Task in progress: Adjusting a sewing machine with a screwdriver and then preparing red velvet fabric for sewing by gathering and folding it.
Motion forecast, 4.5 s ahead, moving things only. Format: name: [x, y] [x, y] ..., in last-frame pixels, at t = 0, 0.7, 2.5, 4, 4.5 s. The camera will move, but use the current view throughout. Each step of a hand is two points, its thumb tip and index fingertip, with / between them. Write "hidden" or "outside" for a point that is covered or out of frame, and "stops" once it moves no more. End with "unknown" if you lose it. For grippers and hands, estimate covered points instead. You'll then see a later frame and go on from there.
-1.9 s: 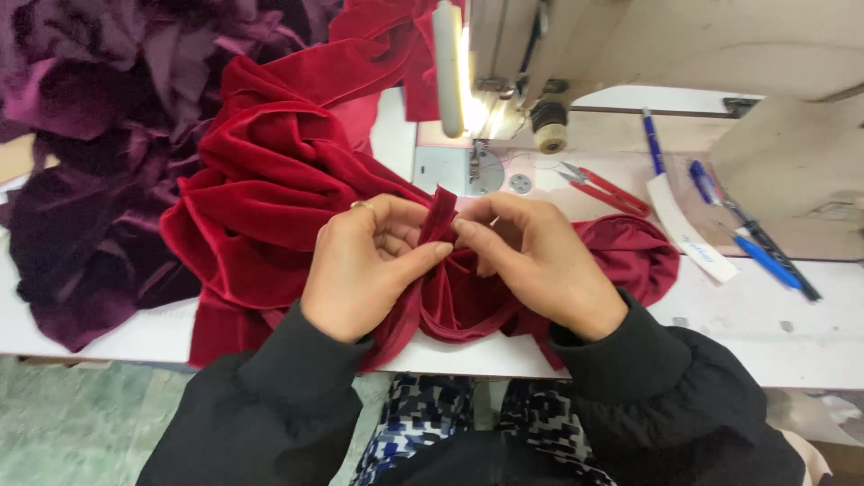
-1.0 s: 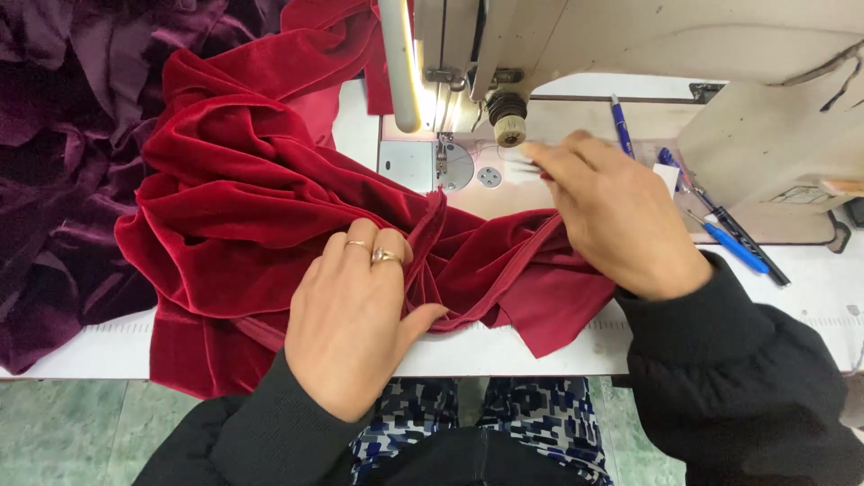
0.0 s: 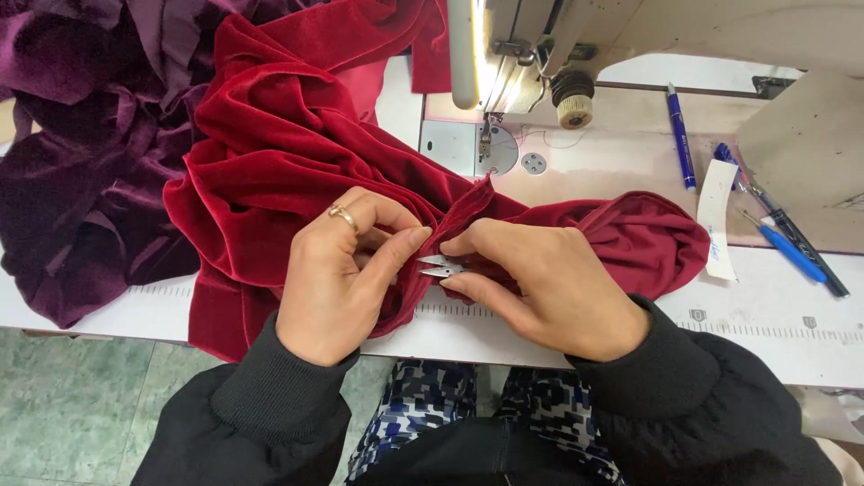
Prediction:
red velvet garment: [348, 189] [366, 163] [551, 247] [363, 177] [366, 177]
red thread snips: [456, 267] [600, 226] outside [625, 161] [625, 161]
left hand: [421, 230]/[416, 243] [477, 244]/[471, 242] [501, 250]/[510, 252] [475, 246]/[454, 228] [446, 241]/[433, 239]
right hand: [450, 284]/[450, 253] [526, 253]/[511, 230] outside [541, 214]/[542, 230] [525, 234]/[523, 246]

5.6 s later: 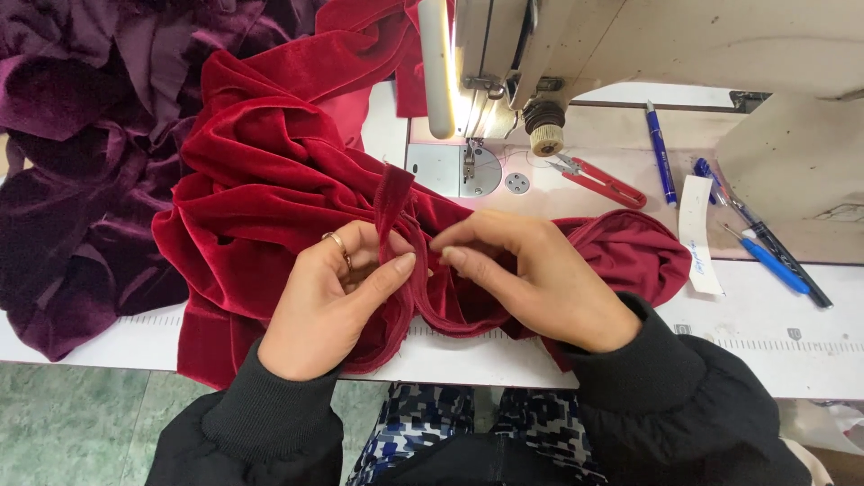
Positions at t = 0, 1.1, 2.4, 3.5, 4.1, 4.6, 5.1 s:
red velvet garment: [340, 203] [342, 211] [346, 218] [346, 207] [341, 212] [339, 211] [344, 233]
left hand: [409, 262]/[410, 257] [415, 271]/[422, 255] [396, 320]/[381, 310] [428, 317]/[420, 279] [368, 316]/[404, 301] [418, 355]/[387, 282] [443, 367]/[422, 321]
right hand: [449, 256]/[432, 253] [440, 249]/[439, 246] [482, 295]/[462, 276] [449, 308]/[458, 292] [450, 293]/[429, 275] [477, 257]/[499, 249] [497, 288]/[513, 260]

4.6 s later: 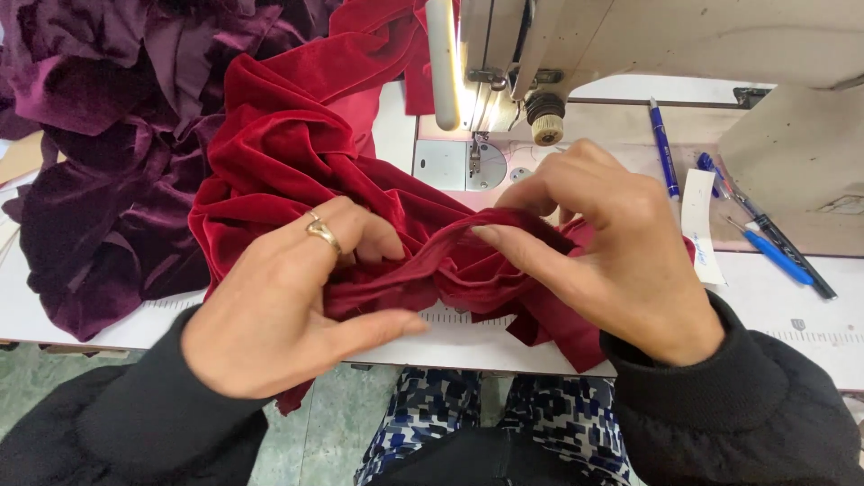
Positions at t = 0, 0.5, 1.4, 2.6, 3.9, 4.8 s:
red velvet garment: [351, 189] [355, 211] [358, 180] [368, 182] [414, 182] [430, 203]
left hand: [422, 324]/[394, 257] [447, 343]/[427, 300] [396, 226]/[387, 246] [415, 235]/[426, 243] [353, 191]/[391, 162] [453, 270]/[459, 232]
right hand: [478, 233]/[499, 226] [495, 257]/[510, 231] [506, 267]/[507, 288] [571, 223]/[563, 199] [603, 176]/[581, 199] [528, 264]/[516, 247]

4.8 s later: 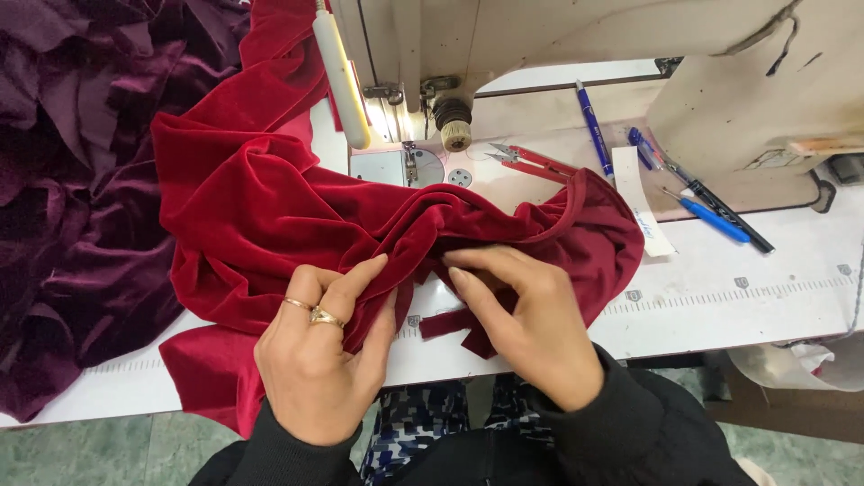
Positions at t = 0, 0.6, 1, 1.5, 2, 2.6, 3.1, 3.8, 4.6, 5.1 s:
left hand: [382, 293]/[377, 255] [390, 280]/[376, 265] [390, 282]/[379, 265] [382, 313]/[366, 309] [364, 321]/[350, 332] [334, 311]/[323, 312] [323, 304]/[315, 304] [329, 302]/[320, 300] [329, 299]/[316, 296] [323, 296]/[311, 296]
right hand: [453, 276]/[443, 259] [428, 268]/[426, 263] [431, 276]/[430, 267] [414, 284]/[427, 272] [406, 294]/[410, 265] [426, 279]/[426, 271] [433, 293]/[455, 269] [444, 270]/[449, 243] [467, 274]/[446, 255] [459, 294]/[451, 252]

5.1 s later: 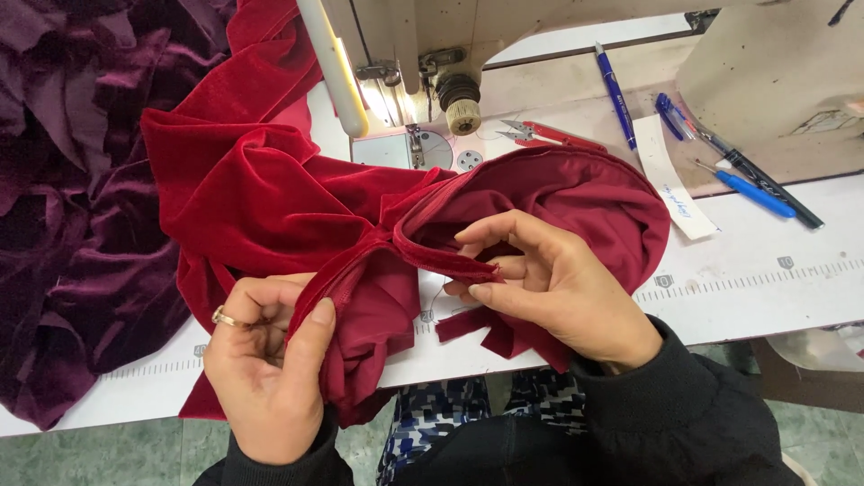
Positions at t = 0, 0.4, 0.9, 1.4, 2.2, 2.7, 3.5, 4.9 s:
left hand: [326, 301]/[313, 301] [327, 302]/[313, 300] [333, 302]/[324, 302] [335, 302]/[324, 304] [348, 300]/[331, 306] [350, 295]/[336, 301] [343, 286]/[326, 290] [437, 296]/[464, 280]
right hand: [472, 292]/[461, 246] [478, 284]/[459, 248] [494, 302]/[431, 302] [460, 318]/[413, 305] [447, 262]/[434, 272] [477, 278]/[427, 243] [448, 288]/[450, 287] [498, 280]/[483, 246]

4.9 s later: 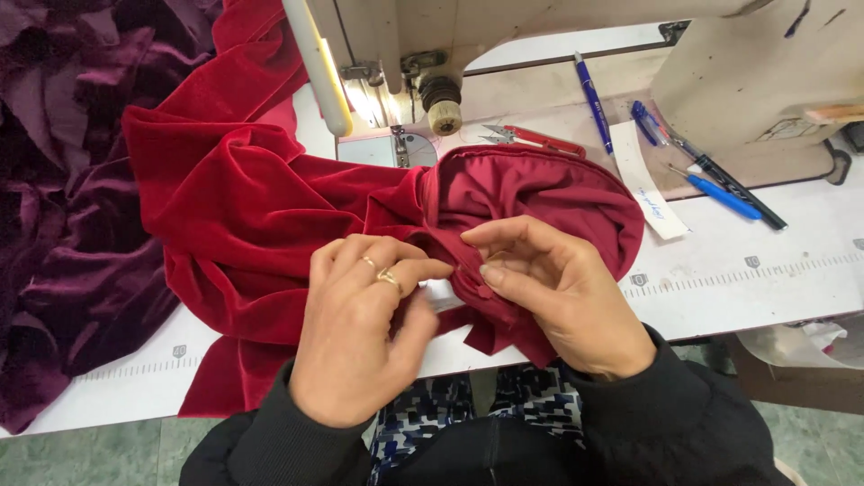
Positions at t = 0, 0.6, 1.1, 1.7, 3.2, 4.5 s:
red velvet garment: [337, 219] [342, 218] [342, 219] [344, 217] [346, 220] [379, 238]
left hand: [422, 289]/[448, 274] [472, 282]/[450, 279] [454, 260]/[470, 265] [452, 269]/[469, 252] [461, 276]/[476, 259] [344, 204]/[339, 211]
right hand: [481, 274]/[467, 241] [504, 241]/[481, 222] [491, 265]/[475, 260] [483, 265]/[474, 247] [491, 271]/[491, 268] [544, 257]/[545, 256]

